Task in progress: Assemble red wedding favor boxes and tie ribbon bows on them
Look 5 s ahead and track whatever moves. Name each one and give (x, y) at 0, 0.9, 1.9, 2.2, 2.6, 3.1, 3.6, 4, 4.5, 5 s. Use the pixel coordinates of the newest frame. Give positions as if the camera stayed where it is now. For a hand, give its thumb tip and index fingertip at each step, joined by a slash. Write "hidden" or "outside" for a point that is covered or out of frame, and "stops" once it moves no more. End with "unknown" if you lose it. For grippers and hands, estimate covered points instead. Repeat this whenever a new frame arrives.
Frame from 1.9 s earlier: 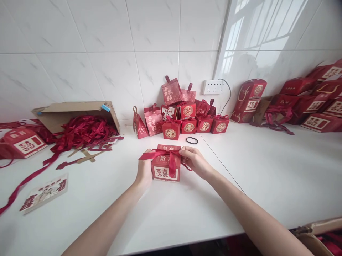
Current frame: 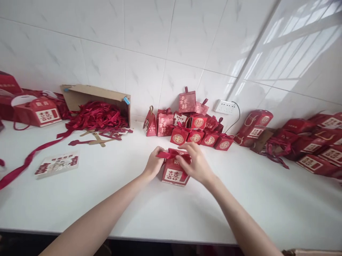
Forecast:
red favor box with white double-happiness panel and ribbon bow: (176, 169) (174, 171) (177, 176) (178, 175) (178, 175) (177, 176) (178, 174) (177, 175) (177, 166) (182, 169)
left hand: (168, 152)/(164, 155) (179, 159)/(178, 157) (177, 162)/(177, 163) (176, 162)/(178, 163) (177, 162)/(178, 163) (177, 162)/(178, 162) (177, 162)/(178, 161) (177, 160)/(178, 158) (180, 159)/(177, 158) (180, 160)/(178, 162)
right hand: (178, 154)/(177, 151) (176, 175)/(174, 177) (187, 120)/(186, 112) (188, 115)/(197, 113) (176, 133)/(178, 130) (178, 138)/(183, 131) (179, 135)/(180, 130) (181, 141)/(183, 140) (170, 181)/(168, 181) (176, 189)/(172, 190)

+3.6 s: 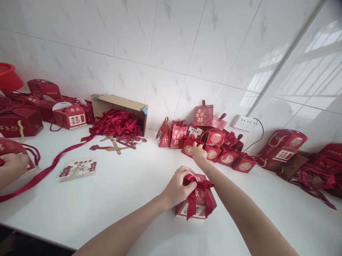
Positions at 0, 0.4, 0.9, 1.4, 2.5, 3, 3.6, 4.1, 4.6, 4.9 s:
red favor box with white double-happiness panel and ribbon bow: (196, 198) (195, 198) (195, 188) (201, 192) (198, 196) (198, 196) (197, 196) (196, 193) (196, 193) (194, 192)
left hand: (194, 183)/(196, 181) (194, 180)/(196, 178) (198, 180)/(194, 178) (199, 181)/(196, 182) (199, 182)/(197, 183) (199, 182)/(197, 182) (192, 171)/(184, 172) (187, 169)/(181, 177) stops
right hand: (194, 149)/(195, 144) (201, 159)/(202, 158) (188, 206)/(186, 206) (197, 220)/(191, 219) (211, 206)/(210, 215) (224, 175)/(226, 195) (208, 179)/(213, 193) (211, 180)/(213, 189) (212, 183)/(214, 190) (212, 186)/(212, 182)

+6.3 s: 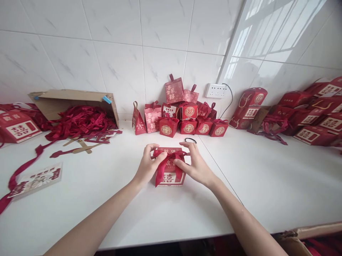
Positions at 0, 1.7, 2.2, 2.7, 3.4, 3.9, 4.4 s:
red favor box with white double-happiness panel and ribbon bow: (170, 168) (169, 156) (169, 154) (170, 154) (173, 146) (170, 141) (222, 182)
left hand: (166, 152)/(159, 148) (161, 150)/(156, 152) (169, 169)/(170, 169) (171, 173)/(171, 174) (151, 144)/(149, 152) (147, 146)/(144, 153) (151, 146)/(149, 152)
right hand: (176, 159)/(179, 145) (176, 170)/(182, 136) (172, 170)/(189, 137) (172, 171)/(192, 138) (175, 160)/(186, 131) (186, 132)/(173, 139) (247, 186)/(232, 158)

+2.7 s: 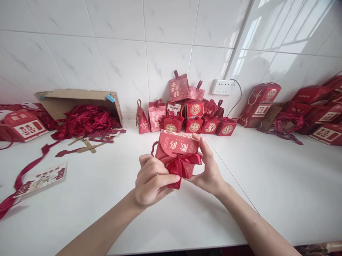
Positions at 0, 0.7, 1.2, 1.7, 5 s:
red favor box with white double-happiness panel and ribbon bow: (177, 155) (179, 146) (176, 141) (238, 188) outside
left hand: (178, 176)/(179, 178) (155, 144)/(153, 152) (151, 146)/(148, 153) (155, 146)/(154, 152) unknown
right hand: (179, 173)/(202, 138) (182, 161)/(192, 130) (193, 130)/(179, 138) (273, 195)/(249, 160) outside

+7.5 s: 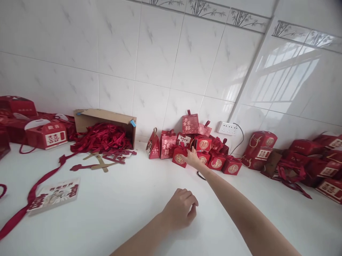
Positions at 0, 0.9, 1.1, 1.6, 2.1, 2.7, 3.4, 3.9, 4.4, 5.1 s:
red favor box with round gold emblem and ribbon bow: (180, 156) (191, 186) (190, 184) (193, 181) (194, 180) (189, 179) (192, 184) (191, 183) stops
left hand: (191, 207)/(197, 208) (184, 180)/(180, 168) (183, 179)/(178, 167) (193, 198)/(191, 204) (177, 174)/(174, 172) (191, 183)/(179, 165) (192, 188)/(181, 168) (191, 182)/(179, 168) (190, 184)/(182, 170) (192, 184)/(181, 170)
right hand: (180, 156)/(185, 150) (199, 203)/(203, 173) (199, 202)/(203, 171) (199, 196)/(206, 169) (201, 195)/(206, 168) (200, 206)/(200, 196) (205, 182)/(203, 179) (203, 186)/(204, 181) (184, 198)/(180, 202) (184, 206)/(181, 209)

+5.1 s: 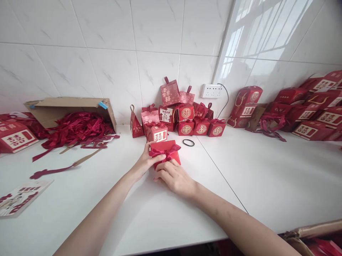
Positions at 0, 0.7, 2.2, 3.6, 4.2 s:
left hand: (166, 154)/(158, 143) (169, 156)/(158, 144) (171, 157)/(159, 140) (157, 149)/(155, 153) (154, 151)/(153, 156)
right hand: (158, 175)/(157, 177) (150, 190)/(152, 192) (173, 153)/(177, 155) (174, 157)/(177, 158) (177, 149)/(180, 154)

